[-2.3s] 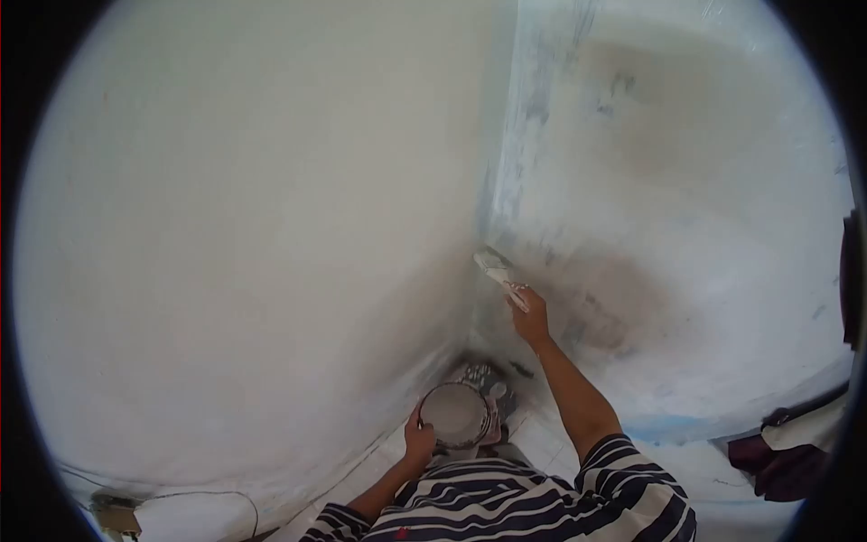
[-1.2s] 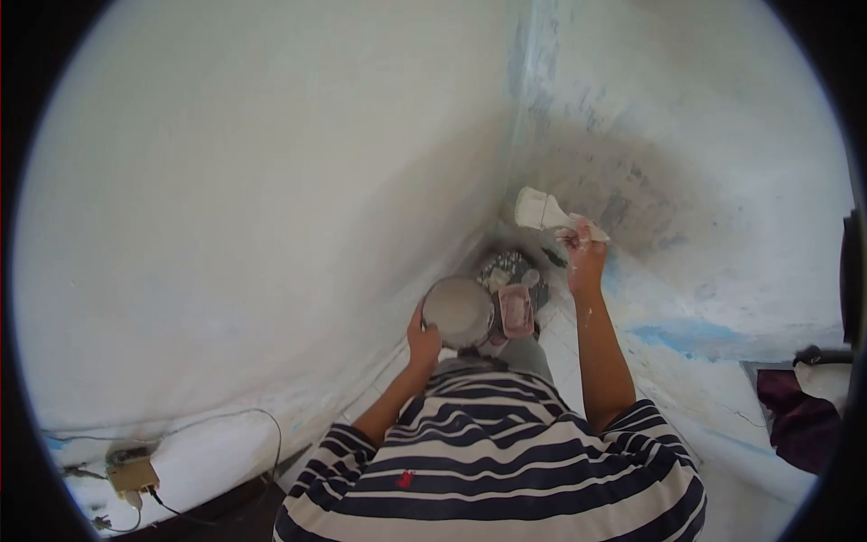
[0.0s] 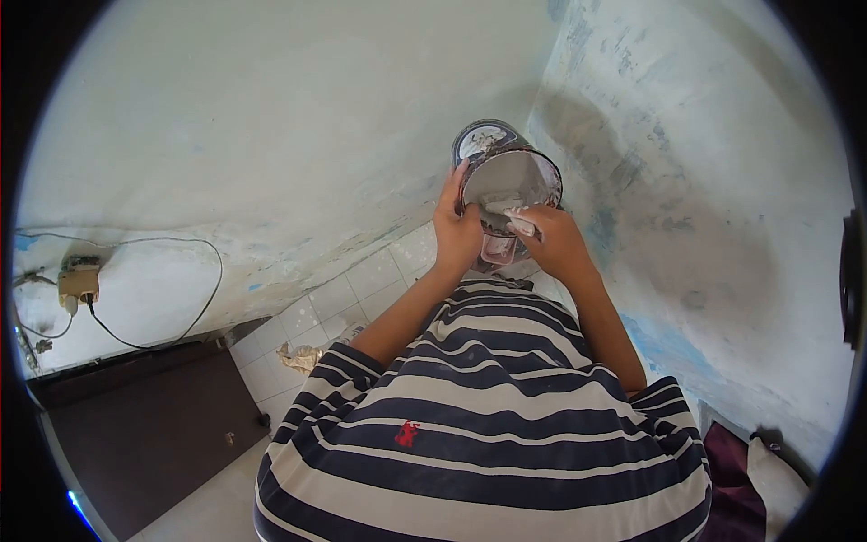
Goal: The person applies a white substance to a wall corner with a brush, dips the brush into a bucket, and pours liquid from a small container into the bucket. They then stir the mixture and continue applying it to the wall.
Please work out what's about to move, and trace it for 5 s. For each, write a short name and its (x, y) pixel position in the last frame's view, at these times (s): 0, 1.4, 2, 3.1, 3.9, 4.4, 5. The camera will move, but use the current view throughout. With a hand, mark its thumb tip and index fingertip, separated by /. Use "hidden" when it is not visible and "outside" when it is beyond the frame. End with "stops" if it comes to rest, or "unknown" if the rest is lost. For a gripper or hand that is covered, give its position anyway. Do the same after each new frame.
paint-covered flat brush: (511, 221) (554, 217) (544, 227) (608, 42) hidden hidden hidden
small round paint bucket: (511, 192) (518, 207) (511, 212) (470, 193) (468, 187) (477, 188) (474, 197)
left hand: (471, 208)/(467, 162) (488, 225)/(475, 187) (482, 230)/(470, 191) (439, 204)/(439, 174) (438, 198)/(436, 166) (449, 199)/(449, 170) (442, 202)/(439, 175)
right hand: (515, 231)/(514, 213) (573, 221)/(570, 221) (559, 240)/(558, 240) (670, 87)/(652, 69) unknown

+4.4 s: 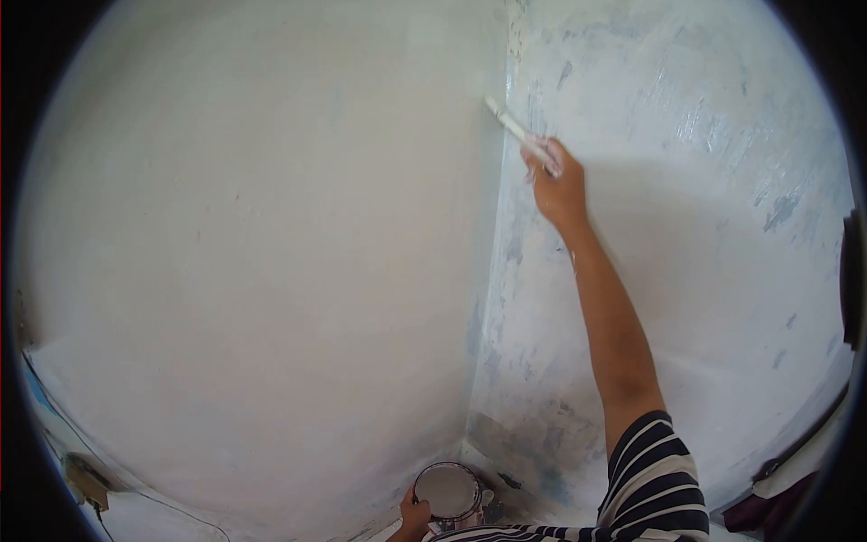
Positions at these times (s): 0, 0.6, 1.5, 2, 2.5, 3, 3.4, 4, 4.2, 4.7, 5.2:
paint-covered flat brush: (518, 131) (519, 70) (514, 137) outside (510, 45) (498, 216) (525, 16) (503, 124) (532, 11) (521, 79) (514, 63)
small round paint bucket: (446, 492) (444, 498) (451, 492) (457, 498) (456, 497) (455, 498) (451, 499) (445, 504) (444, 506) (443, 506) (433, 521)
left hand: (426, 504)/(420, 483) (420, 507)/(412, 487) (425, 502)/(418, 481) (431, 508)/(426, 491) (437, 504)/(429, 493) (430, 509)/(425, 488) (429, 507)/(428, 499) (416, 518)/(412, 499) (412, 517)/(408, 497) (417, 516)/(411, 499) (412, 528)/(409, 512)
right hand: (525, 154)/(531, 142) (524, 77)/(531, 64) (521, 161)/(527, 144) (512, 3)/outside (515, 53)/(504, 34) (508, 237)/(507, 231) (508, 32)/(526, 25) (507, 132)/(508, 122) (529, 3)/(546, 13) (527, 60)/(536, 70) (517, 56)/(525, 59)

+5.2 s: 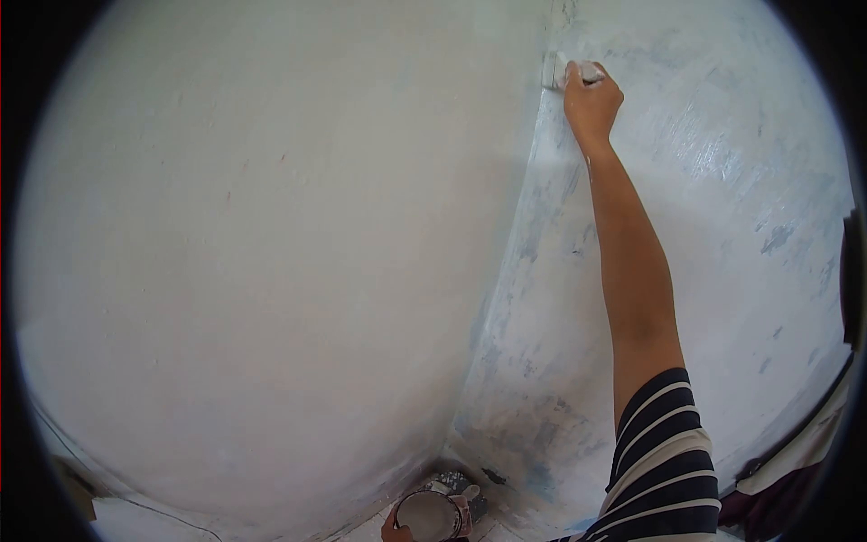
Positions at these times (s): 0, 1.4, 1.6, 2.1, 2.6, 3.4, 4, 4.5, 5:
paint-covered flat brush: (565, 72) (500, 339) (489, 351) (501, 331) (484, 365) (492, 344) (479, 425) (485, 505) (493, 506)
small round paint bucket: (427, 518) (404, 532) (406, 530) (411, 531) (414, 523) (418, 522) (417, 522) (451, 510) (474, 495)
left hand: (405, 525)/(402, 509) outside/(375, 524) outside/(378, 522) outside/(382, 522) (392, 533)/(385, 513) (397, 532)/(389, 511) (399, 536)/(386, 518) (432, 527)/(417, 502) (453, 515)/(434, 492)
right hand: (570, 66)/(574, 69) (495, 356)/(500, 348) (481, 375)/(482, 365) (493, 351)/(496, 337) (484, 369)/(487, 366) (489, 349)/(490, 340) (484, 423)/(484, 419) (499, 507)/(497, 502) (494, 517)/(490, 506)

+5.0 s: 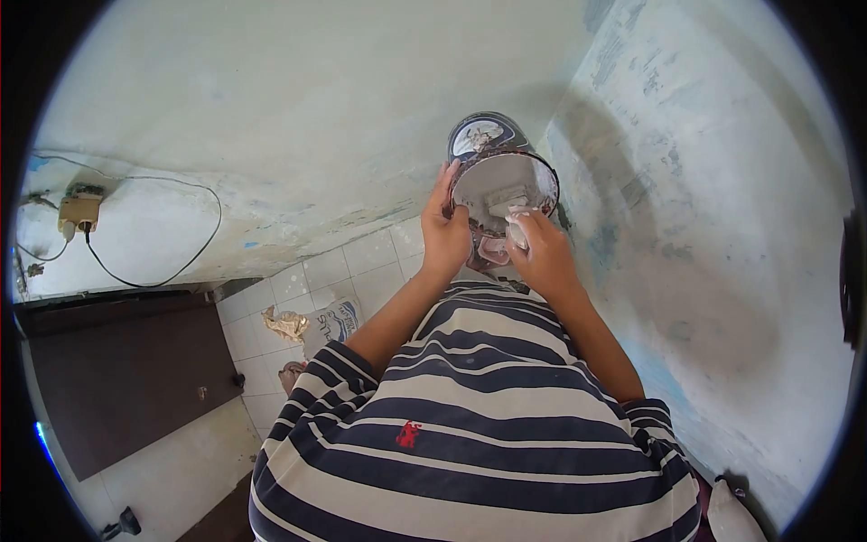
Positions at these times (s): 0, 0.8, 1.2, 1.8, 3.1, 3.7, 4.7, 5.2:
paint-covered flat brush: (516, 221) (536, 199) (547, 205) (544, 222) (474, 205) (445, 223) (441, 221) (550, 121)
small round paint bucket: (503, 194) (498, 187) (497, 198) (503, 217) (446, 219) (425, 224) (430, 200) (423, 202)
left hand: (462, 207)/(452, 162) (461, 208)/(448, 163) (463, 216)/(453, 176) (462, 227)/(457, 207) (412, 224)/(424, 198) (392, 218)/(410, 194) (399, 196)/(410, 168) (391, 206)/(400, 181)
right hand: (509, 239)/(512, 218) (548, 218)/(552, 203) (571, 215)/(570, 206) (552, 223)/(560, 206) (468, 210)/(476, 196) (452, 242)/(460, 237) (446, 248)/(440, 250) (539, 121)/(536, 120)

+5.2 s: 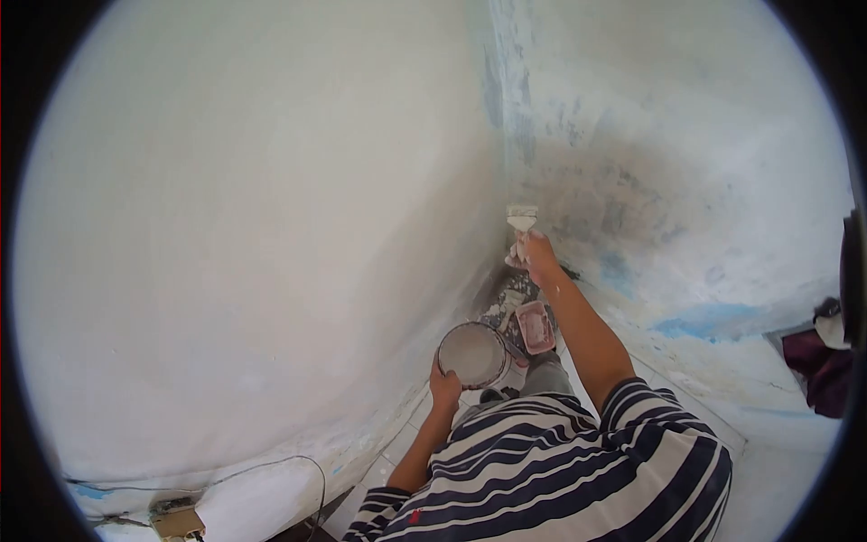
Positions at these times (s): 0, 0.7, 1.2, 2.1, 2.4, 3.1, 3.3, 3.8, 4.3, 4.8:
paint-covered flat brush: (522, 225) (512, 174) (510, 113) (513, 147) (510, 151) (526, 169) (506, 61) (518, 165) outside (506, 95)
right hand: (515, 232)/(512, 232) (501, 189)/(503, 190) (495, 133)/(495, 138) (497, 168)/(504, 167) (497, 162)/(495, 166) (510, 169)/(507, 174) (493, 58)/(494, 65) (507, 157)/(503, 164) outside/(471, 3) (496, 93)/(500, 94)

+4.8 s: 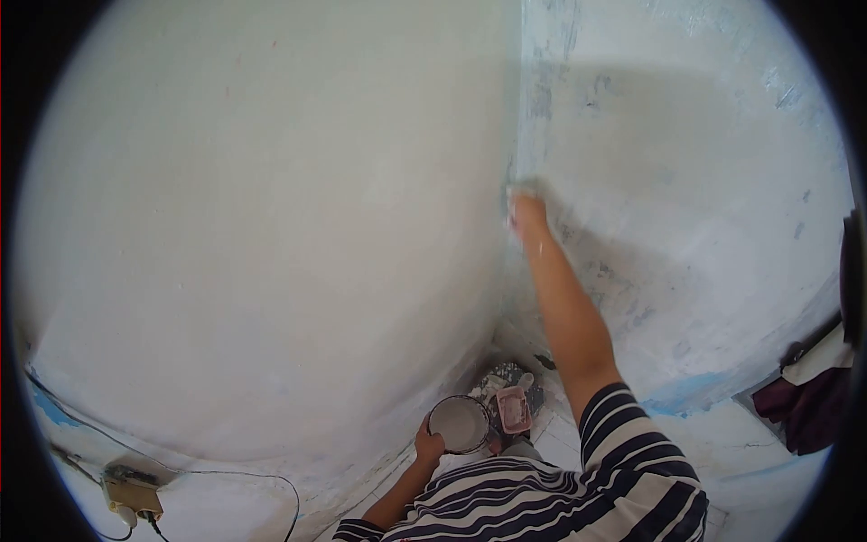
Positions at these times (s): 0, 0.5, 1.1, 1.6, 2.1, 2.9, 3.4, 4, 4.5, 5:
paint-covered flat brush: (518, 198) (531, 160) (545, 187) (544, 65) (544, 42) (503, 121) outside outside (489, 70) outside
small round paint bucket: (459, 424) (458, 422) (469, 430) (481, 417) (497, 397) (499, 386) stops
left hand: (436, 437)/(429, 414) (438, 433)/(431, 410) (447, 439)/(441, 415) (459, 431)/(452, 408) (476, 412)/(467, 394) (481, 402)/(471, 383) (478, 398)/(467, 381) (479, 399)/(464, 384) (485, 402)/(469, 385) (478, 404)/(465, 389)
right hand: (510, 195)/(513, 196) (521, 176)/(524, 179) (553, 197)/(557, 186) (553, 67)/(567, 56) (533, 47)/(535, 28) (513, 139)/(498, 130) outside outside (513, 72)/(501, 64) outside

